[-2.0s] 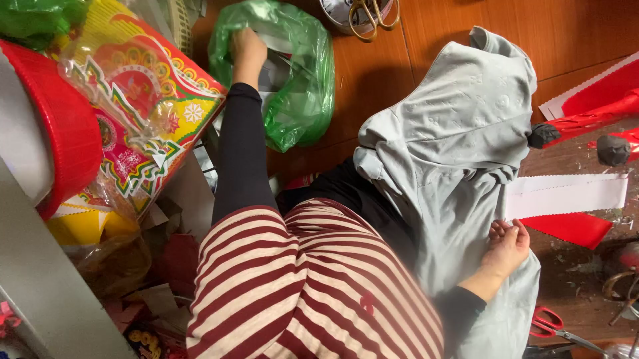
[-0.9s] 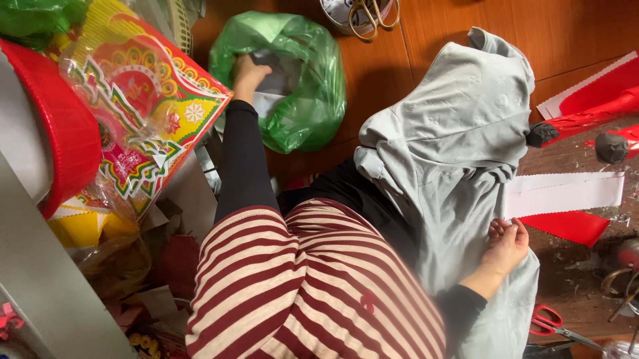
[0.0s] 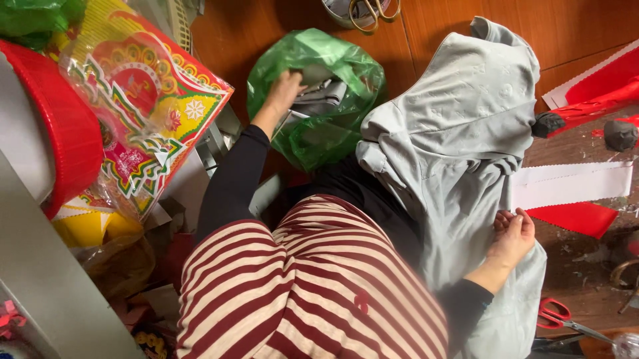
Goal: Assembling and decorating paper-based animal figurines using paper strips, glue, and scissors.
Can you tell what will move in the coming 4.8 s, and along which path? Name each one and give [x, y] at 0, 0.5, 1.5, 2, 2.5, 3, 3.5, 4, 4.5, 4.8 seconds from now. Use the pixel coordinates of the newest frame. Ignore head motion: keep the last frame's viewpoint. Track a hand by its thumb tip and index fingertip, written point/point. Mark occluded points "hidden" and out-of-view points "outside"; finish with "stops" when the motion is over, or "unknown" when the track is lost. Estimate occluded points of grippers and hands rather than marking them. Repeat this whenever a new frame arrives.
green plastic bag of paper scraps: [318, 98] [306, 99] [311, 104] [320, 106] [316, 101] [315, 74] [320, 64] stops
small grey paper scraps: hidden hidden hidden hidden hidden hidden outside outside outside [410, 328]
left hand: [303, 77]/[302, 80] [291, 83]/[278, 74] [289, 66]/[287, 63] [315, 113]/[322, 108] [308, 122]/[306, 114] [320, 69]/[303, 55] [510, 141]/[528, 128] [474, 196]/[468, 191] [474, 181]/[465, 179] [474, 183]/[465, 180]
right hand: [521, 214]/[519, 209] [521, 211]/[519, 207] [529, 212]/[527, 207] [477, 150]/[478, 136] [436, 158]/[436, 141] [430, 146]/[431, 132] [397, 174]/[398, 158] [429, 170]/[432, 158] [496, 352]/[499, 351] [400, 317]/[399, 322]

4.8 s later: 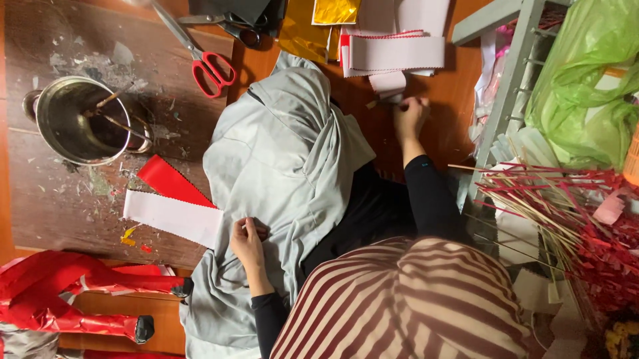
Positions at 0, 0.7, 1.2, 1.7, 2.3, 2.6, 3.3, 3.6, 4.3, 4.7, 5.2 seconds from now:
red paper horse figurine: [40, 294] [40, 294] [40, 294] [40, 294] [40, 294] [40, 294] [40, 294] [40, 294] [40, 294] [23, 339] [40, 352]
small grey paper scraps: [397, 101] [426, 101] [417, 115] [419, 94] [371, 76] [335, 63] [226, 268] [242, 258] [236, 267] [238, 266] [208, 292]
left hand: [249, 217]/[254, 220] [247, 217]/[252, 220] [248, 214]/[254, 216] [246, 215]/[251, 218] [245, 225]/[249, 226] [239, 240]/[230, 229] [222, 267]/[223, 252] [243, 263]/[235, 248] [231, 272]/[231, 264] [233, 272]/[228, 264] [209, 302]/[196, 301]
right hand: [398, 104]/[404, 102] [442, 113]/[462, 92] [373, 108]/[399, 90] [420, 91]/[423, 88] [382, 122]/[384, 111] [328, 74]/[330, 58] [225, 287]/[215, 288] [240, 267]/[231, 263] [179, 313]/[141, 315] [140, 346]/outside [116, 346]/[93, 305]

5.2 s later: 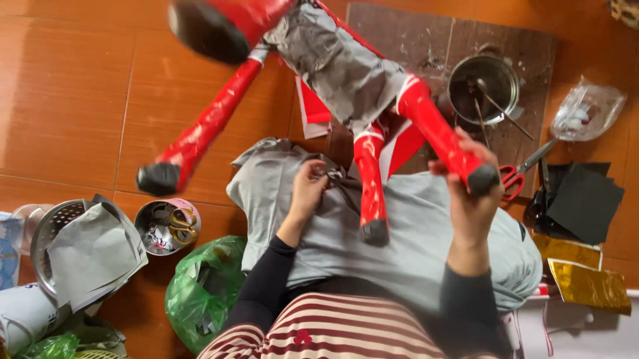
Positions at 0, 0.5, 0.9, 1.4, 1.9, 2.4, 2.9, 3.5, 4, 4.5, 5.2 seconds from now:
red paper horse figurine: [334, 62] [353, 74] [365, 72] [372, 67] [292, 46] outside stops
small grey paper scraps: [332, 175] [374, 130] hidden hidden hidden hidden hidden hidden hidden hidden hidden
red paper strip with white back: [374, 134] [374, 134] [374, 134] [374, 134] [374, 134] [363, 129] [369, 130] [363, 140] [360, 149] [348, 131] [350, 141]
short white paper strip: hidden hidden hidden hidden hidden [305, 108] [319, 96] [337, 70] stops
wooden glue brush: [480, 120] [480, 120] [480, 120] [480, 120] [480, 120] [480, 120] [480, 120] [480, 120] [480, 120] [480, 120] [475, 91]
left hand: [327, 178]/[327, 166] [366, 129]/[371, 124] [379, 118]/[382, 115] [330, 141]/[327, 136] [313, 170]/[312, 168] [327, 131]/[327, 129] [325, 104]/[323, 100] [355, 154]/[352, 149] [349, 151]/[349, 148] [345, 147]/[341, 125] [343, 153]/[343, 132]
right hand: [448, 176]/[459, 144] [435, 192]/[447, 163] [431, 196]/[441, 168] [418, 181]/[433, 155] [273, 103]/[293, 60] [347, 162]/[350, 162] [354, 166]/[356, 164] [366, 145]/[354, 153] [368, 159]/[370, 152] [446, 161]/[455, 142] [476, 111]/[473, 113]

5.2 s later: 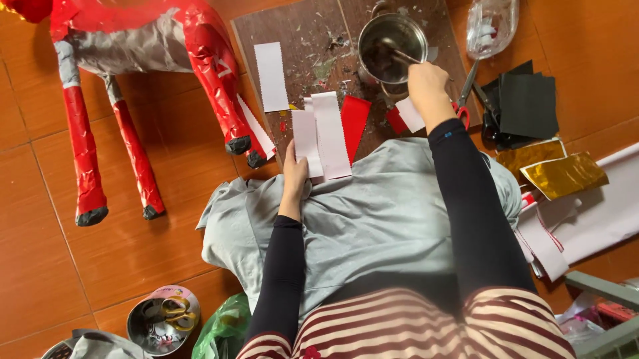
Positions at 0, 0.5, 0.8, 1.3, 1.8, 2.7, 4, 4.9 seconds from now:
red paper horse figurine: [135, 38] [135, 38] [135, 38] [135, 38] [135, 38] [135, 38] [164, 23] outside
red paper strip with white back: [307, 143] [302, 138] [297, 139] [297, 130] [297, 136] [299, 125] [357, 160] [334, 176]
wooden glue brush: [404, 57] [332, 136] [295, 134] [310, 182] [313, 140] [319, 176] [384, 85] [384, 85]
left hand: [303, 157]/[296, 136] [300, 151]/[292, 138] [299, 152]/[302, 153] [296, 147]/[295, 150] [295, 152]/[299, 151] [296, 142]/[298, 143] [232, 83]/[200, 54] [299, 121]/[260, 78]
right hand: [415, 74]/[413, 77] [362, 161]/[357, 149] [331, 155]/[319, 143] [340, 202]/[335, 195] [339, 168]/[327, 149] [348, 194]/[344, 187] [365, 169]/[364, 166] [342, 154]/[341, 151]

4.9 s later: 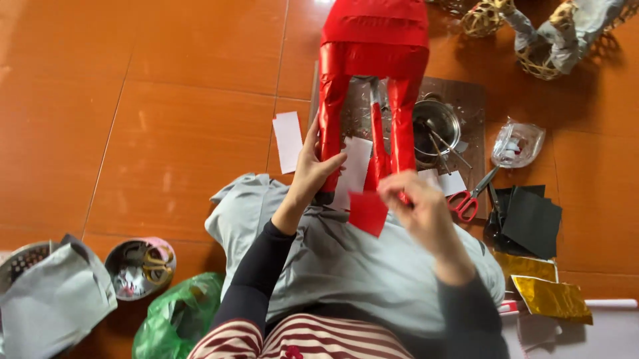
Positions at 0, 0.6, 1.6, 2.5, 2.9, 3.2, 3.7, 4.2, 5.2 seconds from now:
red paper horse figurine: [373, 45] [382, 36] [396, 38] [394, 39] [403, 42] [402, 41] [404, 38] [397, 45] [397, 45]
red paper strip with white back: [368, 212] [388, 93] [390, 90] [390, 75] [393, 77] [398, 65] [399, 53] [394, 56] [391, 62]
left hand: [343, 157]/[320, 112] [345, 123]/[330, 102] [368, 116]/[348, 74] [380, 71]/[383, 31] [381, 85]/[383, 33] [383, 83]/[386, 66] [377, 88]/[380, 82] [369, 103]/[376, 76] [343, 161]/[348, 151]
right hand: [382, 196]/[382, 192] [408, 52]/[411, 57] [406, 44]/[419, 48] [417, 50]/[422, 32] [412, 77]/[415, 65] [396, 87]/[407, 80] [400, 79]/[403, 85] [449, 109]/[449, 108] [378, 89]/[383, 81]

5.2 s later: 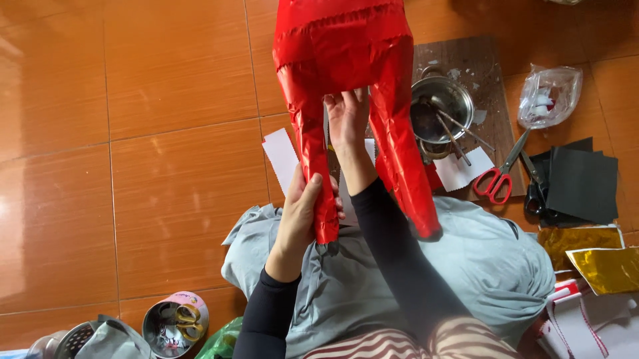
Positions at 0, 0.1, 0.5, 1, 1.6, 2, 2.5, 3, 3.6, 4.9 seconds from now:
red paper horse figurine: [342, 40] [343, 37] [349, 44] [354, 46] [360, 45] [360, 45] [357, 40] [353, 42] [362, 45] [309, 93]
red paper strip with white back: [343, 58] [342, 53] [349, 60] [354, 63] [357, 66] [357, 66] [357, 66] [357, 66] [357, 66] hidden
left hand: [315, 175]/[322, 161] [315, 171]/[323, 159] [325, 179]/[329, 161] [330, 179]/[332, 158] [301, 169]/[318, 153] [306, 140]/[301, 114] [348, 68]/[347, 30] [343, 70]/[339, 33] [285, 95]/[274, 71] [272, 187]/[256, 174]
right hand: [346, 84]/[349, 73] [342, 88]/[349, 77] [344, 75]/[349, 67] [366, 97]/[359, 84] [379, 138]/[345, 133] [381, 103]/[379, 77] [371, 55]/[388, 23] [355, 58]/[372, 21] [379, 176]/[383, 141] [354, 168]/[357, 156]

